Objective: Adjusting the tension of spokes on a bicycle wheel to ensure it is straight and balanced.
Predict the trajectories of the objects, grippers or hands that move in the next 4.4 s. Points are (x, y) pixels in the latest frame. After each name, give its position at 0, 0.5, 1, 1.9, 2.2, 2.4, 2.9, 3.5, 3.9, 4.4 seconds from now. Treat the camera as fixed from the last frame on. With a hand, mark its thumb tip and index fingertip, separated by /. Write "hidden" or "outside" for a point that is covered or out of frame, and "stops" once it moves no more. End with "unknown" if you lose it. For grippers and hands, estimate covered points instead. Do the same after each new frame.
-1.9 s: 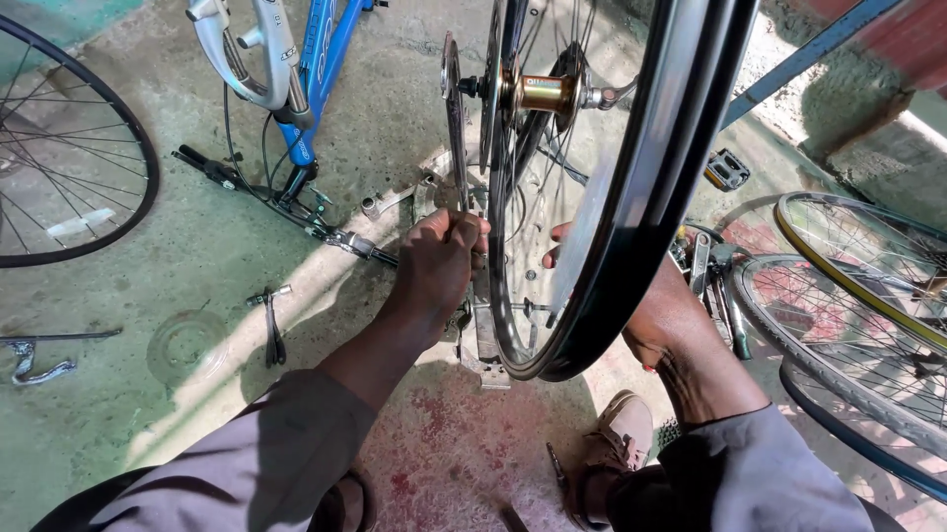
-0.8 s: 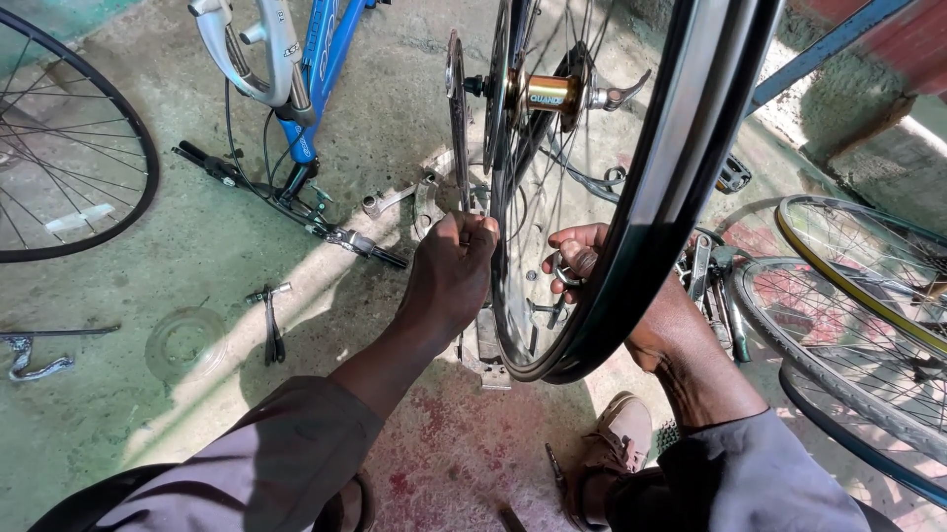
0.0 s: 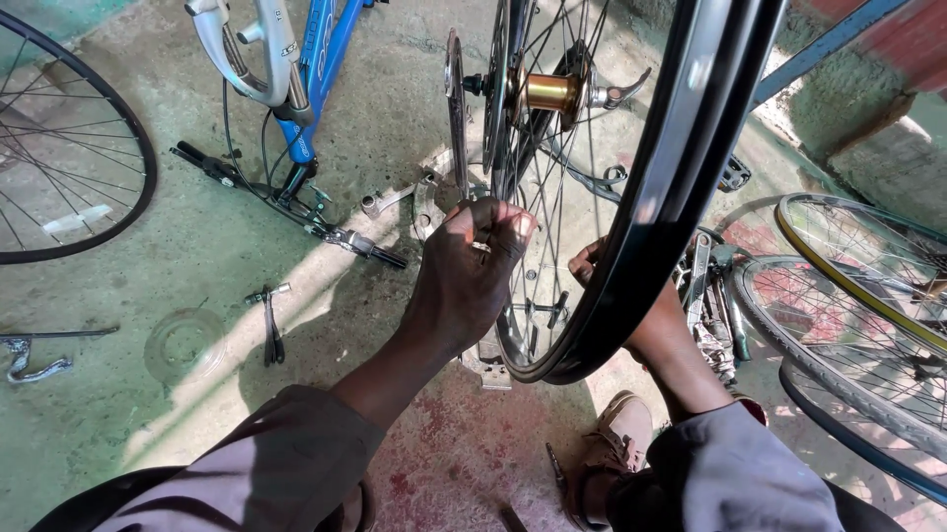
left hand: (524, 215)/(529, 226) (491, 198)/(499, 190) (506, 214)/(519, 247) (492, 209)/(504, 217) (494, 213)/(507, 218) (470, 213)/(488, 210) (478, 231)/(491, 228) (541, 241)/(550, 272) (505, 259)/(497, 253) (493, 237)/(506, 267)
right hand: (571, 264)/(578, 270) (573, 275)/(581, 262) (578, 270)/(597, 250) (574, 259)/(582, 254) (588, 250)/(582, 248) (580, 252)/(586, 240) (600, 230)/(602, 229) (580, 217)/(594, 200) (581, 221)/(596, 203) (578, 223)/(591, 212)

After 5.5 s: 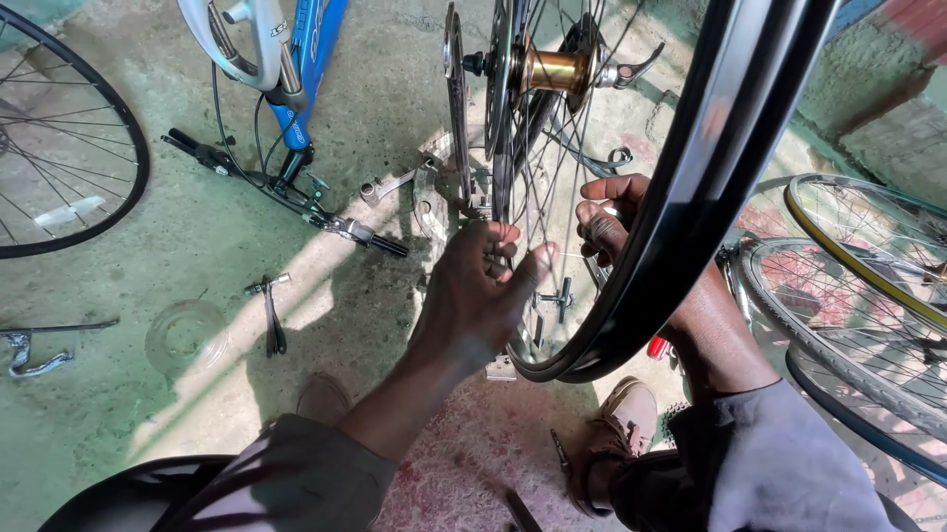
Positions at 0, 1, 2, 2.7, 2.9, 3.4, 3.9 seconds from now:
small round metal spoke wrench: (608, 213) (605, 211) (599, 209) (594, 216) (591, 219) (590, 224) hidden
left hand: (540, 244)/(512, 241) (499, 270)/(519, 273) (462, 213)/(492, 206) (471, 230)/(496, 226) (474, 228)/(499, 228) (480, 230)/(505, 233) (484, 231)/(506, 235)
right hand: (576, 207)/(589, 198) (574, 206)/(588, 198) (576, 206)/(586, 196) (568, 213)/(579, 206) (570, 217)/(575, 211) (567, 221)/(573, 224) (584, 247)/(581, 240)

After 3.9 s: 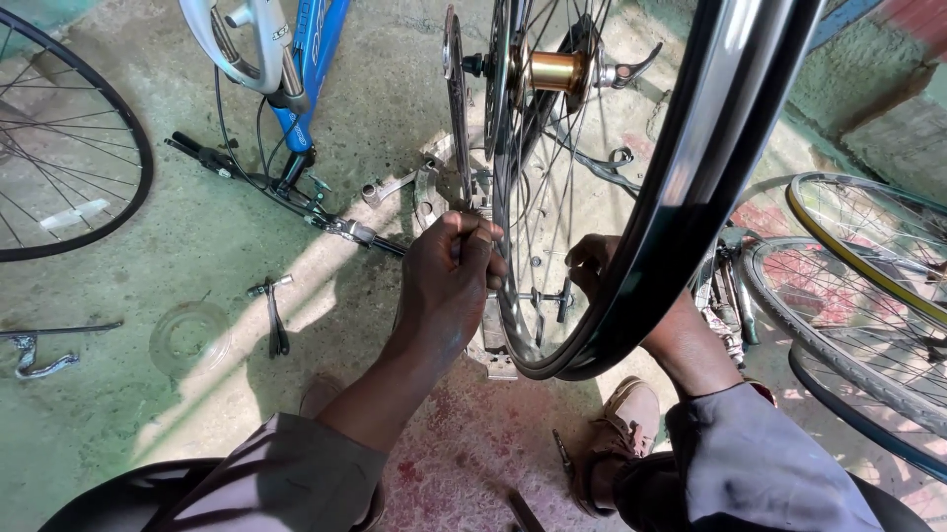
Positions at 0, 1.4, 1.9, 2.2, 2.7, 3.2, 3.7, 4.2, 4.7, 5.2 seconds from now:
left hand: (480, 234)/(501, 237) (487, 237)/(491, 232) (458, 207)/(510, 236) (457, 215)/(488, 234) (472, 220)/(496, 238) (495, 219)/(502, 236) (475, 212)/(515, 239) (507, 235)/(528, 268) (512, 242)/(507, 259) (511, 234)/(534, 269)
right hand: (579, 249)/(576, 242) (590, 264)/(584, 255) (585, 272)/(579, 260) (582, 270)/(576, 254) (580, 270)/(576, 255) (581, 271)/(578, 257) (580, 270)/(578, 256) (579, 274)/(576, 258) (573, 273)/(571, 259) (580, 278)/(572, 260)

